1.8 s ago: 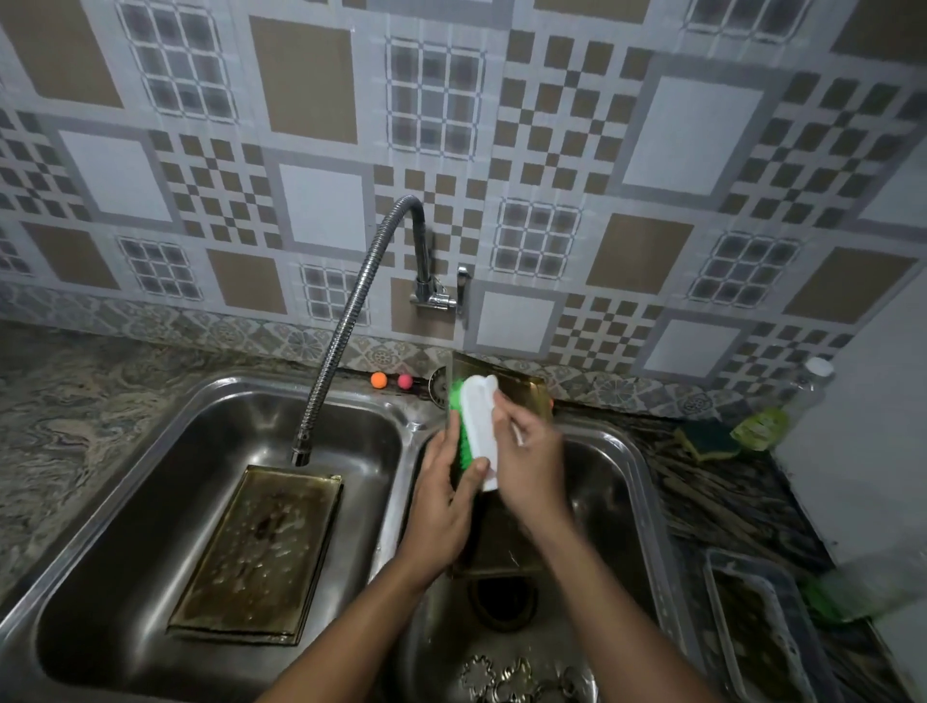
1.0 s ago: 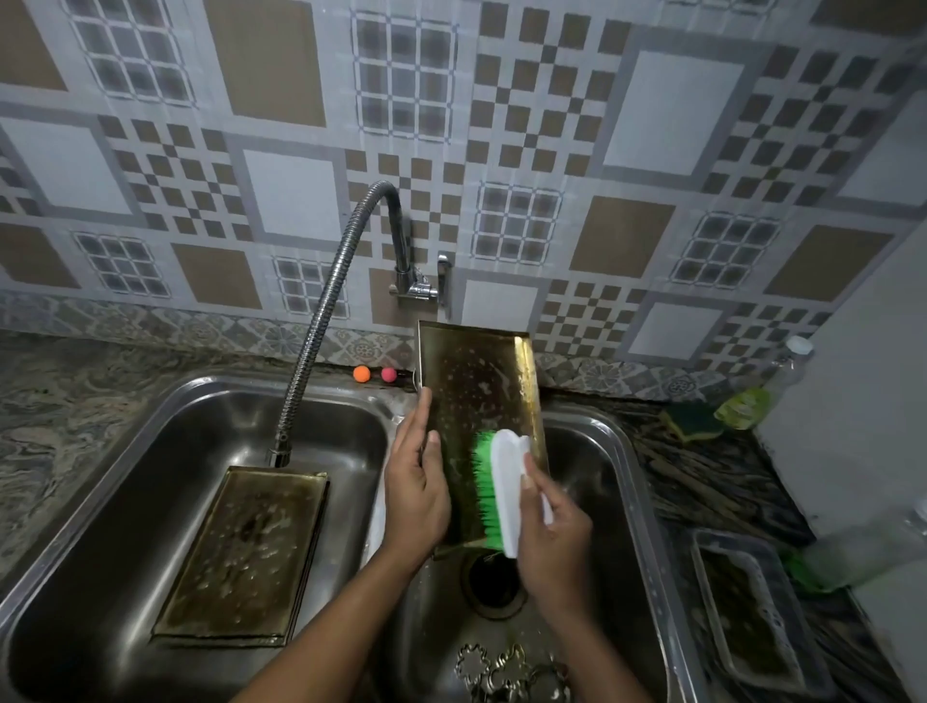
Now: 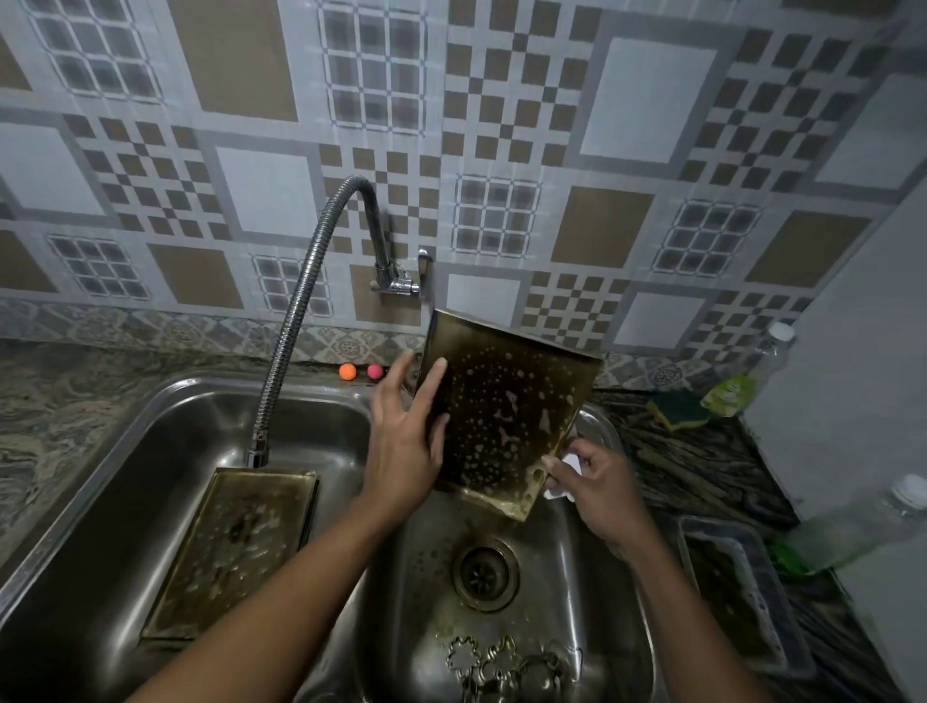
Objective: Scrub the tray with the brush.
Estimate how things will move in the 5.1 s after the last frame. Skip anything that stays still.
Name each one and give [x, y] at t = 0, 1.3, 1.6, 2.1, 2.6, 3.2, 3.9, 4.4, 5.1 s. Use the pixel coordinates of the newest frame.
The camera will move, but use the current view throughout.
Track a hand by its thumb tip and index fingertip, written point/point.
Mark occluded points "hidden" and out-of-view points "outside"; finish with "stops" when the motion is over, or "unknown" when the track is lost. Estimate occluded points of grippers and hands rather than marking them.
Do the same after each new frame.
white scrub brush with green bristles: [563, 471] [515, 429] [483, 476] [454, 437] [488, 443] [549, 438] [534, 449] [589, 467] [346, 477]
stained rectangular metal tray: [500, 413] [506, 515] [483, 492] [480, 481] [472, 480] [495, 491] [476, 488] [514, 465] [294, 501]
left hand: [443, 415]/[438, 362] [460, 450]/[452, 396] [433, 418]/[427, 378] [421, 403]/[415, 370] [427, 403]/[414, 363] [446, 413]/[439, 372] [450, 420]/[451, 382] [481, 444]/[480, 408] [191, 526]/[212, 488]
right hand: [546, 458]/[543, 459] [539, 405]/[539, 389] [505, 454]/[505, 426] [475, 410]/[473, 386] [510, 422]/[512, 396] [566, 422]/[566, 404] [515, 474]/[507, 444] [553, 501]/[563, 469] [315, 510]/[318, 477]

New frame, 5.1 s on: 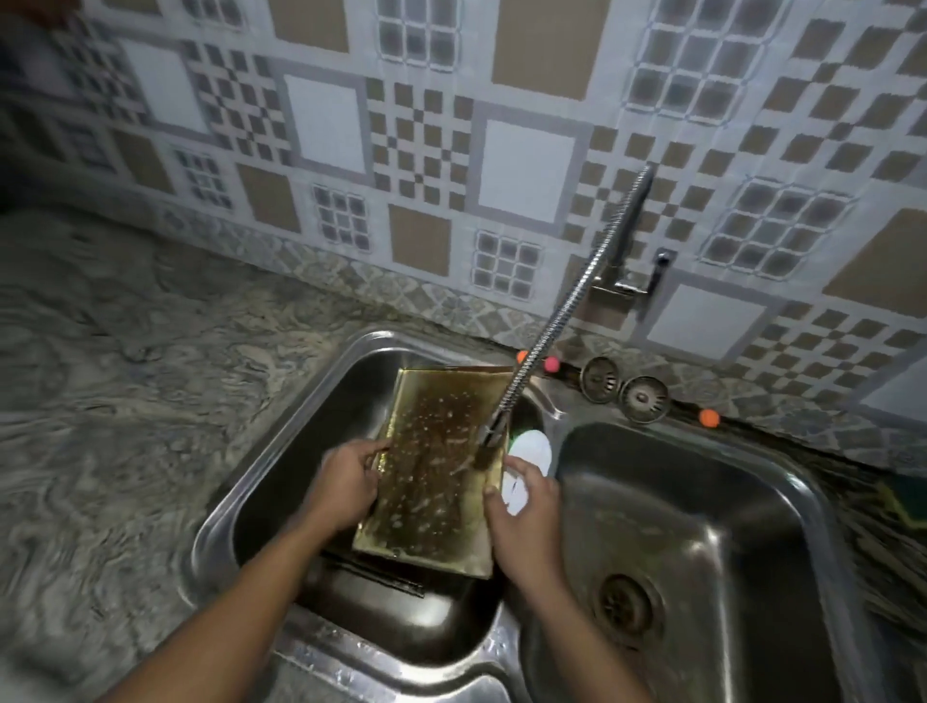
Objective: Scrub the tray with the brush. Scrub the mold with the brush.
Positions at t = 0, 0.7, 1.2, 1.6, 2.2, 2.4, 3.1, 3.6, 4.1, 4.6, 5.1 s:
white scrub brush with green bristles: [524, 467] [458, 498] [452, 496] [462, 464] [729, 550] [902, 635] outside outside [760, 626] [687, 605] [673, 555]
stained rectangular metal tray: [436, 468] [390, 494] [389, 495] [391, 486] [381, 491] stops
round metal mold: hidden hidden hidden hidden outside outside outside [730, 696] [706, 615] [643, 573] [639, 543]
left hand: [374, 469]/[392, 440] [342, 481]/[352, 478] [337, 482]/[355, 452] [373, 469]/[369, 447] [574, 586]/[572, 556] [627, 662]/[615, 632] outside outside/[705, 652] [688, 647]/[698, 586] [639, 616]/[642, 555] [640, 583]/[635, 522]
right hand: [491, 490]/[498, 460] [425, 509]/[433, 496] [425, 503]/[438, 490] [467, 465]/[464, 443] [759, 551]/[764, 527] outside outside outside [777, 606]/[769, 585] [707, 579]/[703, 563] [684, 541]/[684, 523]

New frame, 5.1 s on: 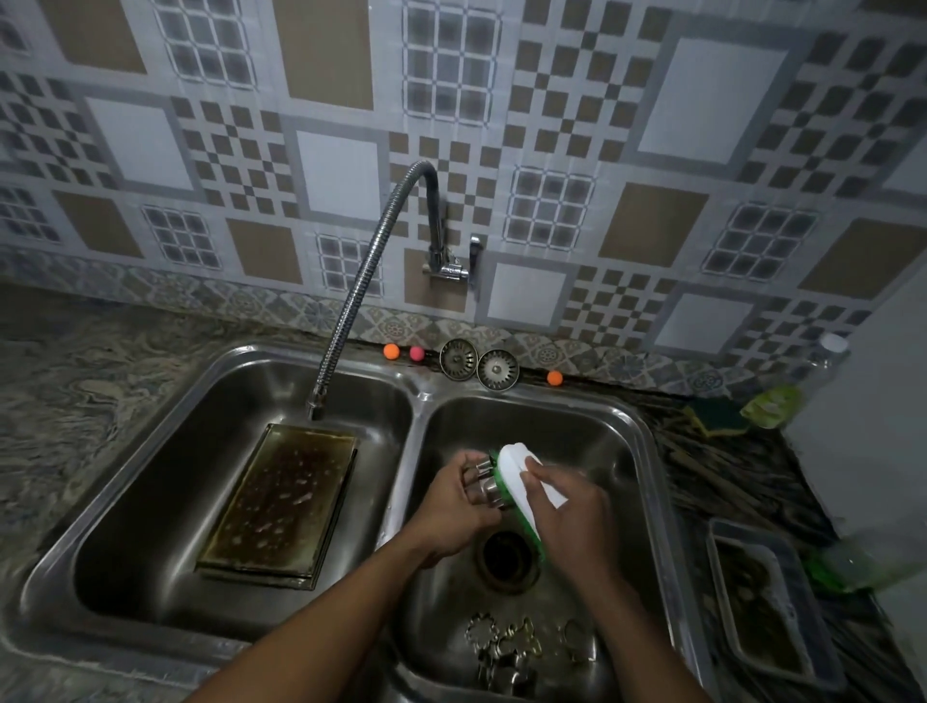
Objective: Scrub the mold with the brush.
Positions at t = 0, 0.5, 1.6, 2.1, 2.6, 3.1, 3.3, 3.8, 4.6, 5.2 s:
white scrub brush with green bristles: [523, 488] [536, 490] [532, 476] [508, 499] [536, 470] [733, 538] [754, 582] [727, 526] [544, 501] [543, 494]
round metal mold: [485, 481] [499, 478] [469, 445] [348, 541] [341, 559] [334, 577] stops
small lobed metal mold: [521, 635] [521, 635] [521, 635] [521, 635] [521, 635] [530, 620] [533, 615] [542, 553] [500, 490] [509, 482]
left hand: [500, 520]/[493, 469] [507, 449]/[522, 456] [481, 451]/[484, 435] [358, 544]/[348, 544] [394, 478]/[380, 459] [517, 623]/[512, 599] [534, 632]/[528, 607] [542, 571]/[550, 558] [515, 516]/[494, 452] [519, 488]/[522, 466]
right hand: [530, 474]/[531, 460] [555, 470]/[556, 452] [540, 456]/[540, 448] [515, 477]/[515, 467] [547, 456]/[548, 440] [745, 527]/[748, 508] [762, 572]/[764, 554] [738, 520]/[744, 504] [555, 481]/[552, 470] [555, 469]/[557, 458]

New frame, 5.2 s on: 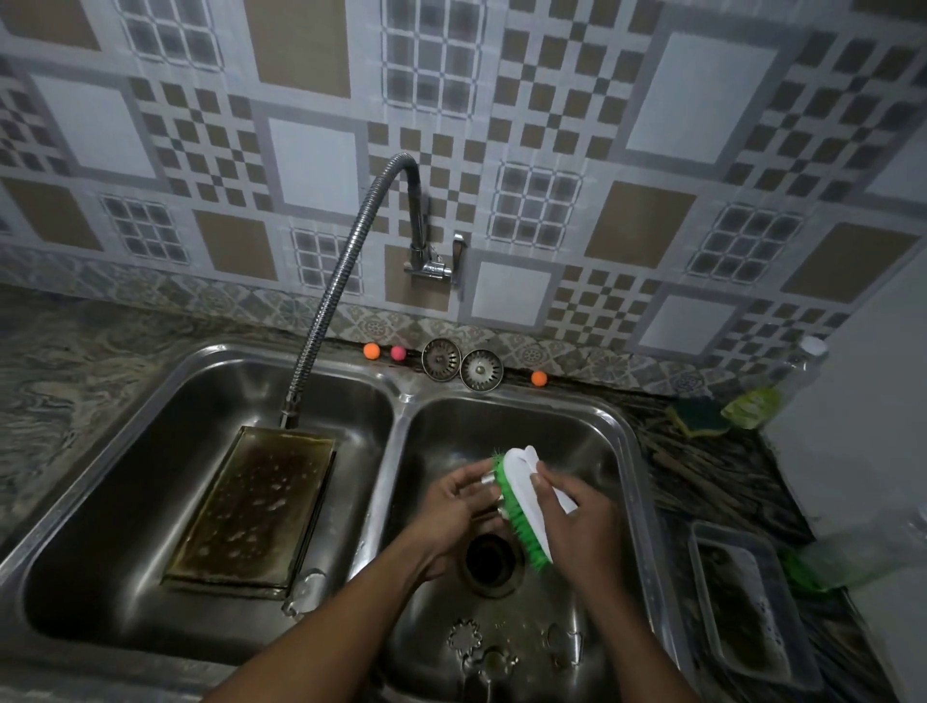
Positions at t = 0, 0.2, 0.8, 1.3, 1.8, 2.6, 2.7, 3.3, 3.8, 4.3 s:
white scrub brush with green bristles: [524, 502] [525, 498] [545, 499] [521, 523] [521, 501] [518, 510] [525, 503] [510, 541] [592, 491] [732, 584]
small lobed metal mold: [490, 491] [488, 490] [492, 487] [478, 492] [482, 484] [476, 489] [455, 471] [334, 550] [333, 532] [333, 532]
left hand: [500, 495]/[503, 471] [493, 479]/[490, 460] [495, 486]/[502, 474] [479, 464]/[506, 474] [488, 469]/[511, 464] [484, 488]/[505, 476] [460, 474]/[474, 460] [327, 555]/[337, 544] [462, 519]/[460, 500] [566, 645]/[565, 617]
right hand: [537, 476]/[539, 464] [538, 475]/[539, 462] [552, 476]/[554, 463] [531, 498]/[530, 481] [530, 479]/[531, 464] [530, 484]/[529, 472] [529, 487]/[529, 477] [515, 516]/[515, 506] [604, 478]/[605, 459] [739, 572]/[739, 554]

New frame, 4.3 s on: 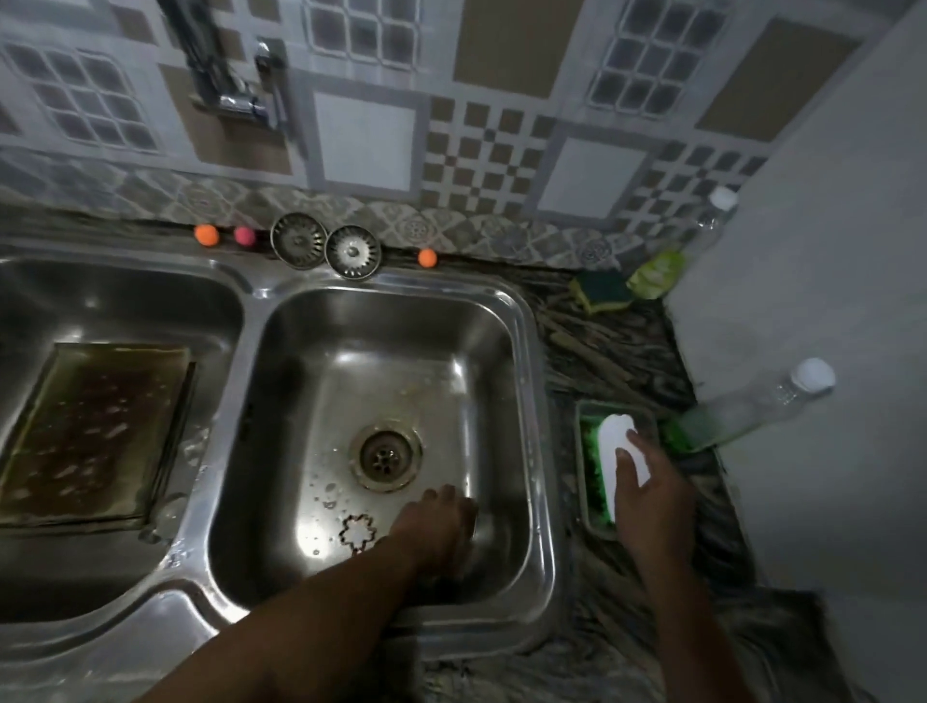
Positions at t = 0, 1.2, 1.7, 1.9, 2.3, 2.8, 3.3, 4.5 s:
white scrub brush with green bristles: [616, 462] [417, 426] [413, 423] [400, 428] [395, 426] [396, 420] [392, 437] [393, 418]
small metal ring mold: [456, 519] [341, 439] [313, 428] [301, 407] [310, 406] [327, 418] [326, 399] [338, 408]
left hand: [465, 529]/[468, 504] [400, 440]/[392, 409] [380, 442]/[373, 402] [373, 425]/[361, 388] [359, 393]/[359, 383] [373, 383]/[403, 403] [358, 396]/[387, 405] [362, 404]/[381, 385]
right hand: [623, 451]/[627, 433] [425, 405]/[426, 390] [418, 397]/[423, 385] [406, 405]/[408, 391] [406, 399]/[410, 381] [414, 393]/[416, 375] [401, 409]/[402, 392] [404, 389]/[407, 372]

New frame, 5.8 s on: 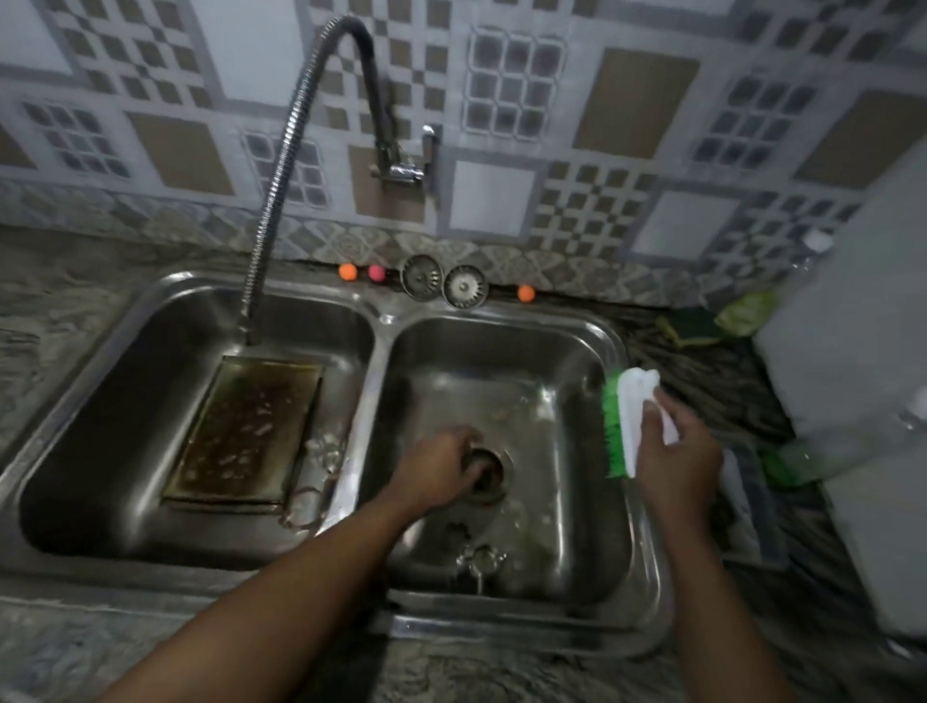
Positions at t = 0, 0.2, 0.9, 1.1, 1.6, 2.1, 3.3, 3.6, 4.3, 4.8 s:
white scrub brush with green bristles: [633, 420] [716, 462] [705, 462] [575, 446] [539, 448] [548, 433] [547, 447] [546, 447] [521, 444] [531, 448]
flower-shaped metal mold: [481, 562] [485, 550] [534, 473] [528, 445] [500, 408] [510, 425] [511, 404] [507, 404] [498, 410] [496, 403]
left hand: [485, 464]/[480, 442] [481, 546]/[486, 531] [528, 511]/[532, 476] [530, 478]/[534, 447] [518, 442]/[519, 413] [516, 450]/[525, 418] [503, 406]/[520, 404] [502, 405]/[517, 403] [509, 402]/[540, 420] [505, 404]/[524, 411]
right hand: [651, 405]/[654, 393] [734, 446]/[737, 435] [717, 453]/[725, 438] [585, 435]/[587, 415] [552, 423]/[552, 409] [558, 425]/[561, 408] [560, 430]/[559, 416] [556, 429]/[555, 416] [536, 433]/[536, 412] [540, 440]/[540, 422]

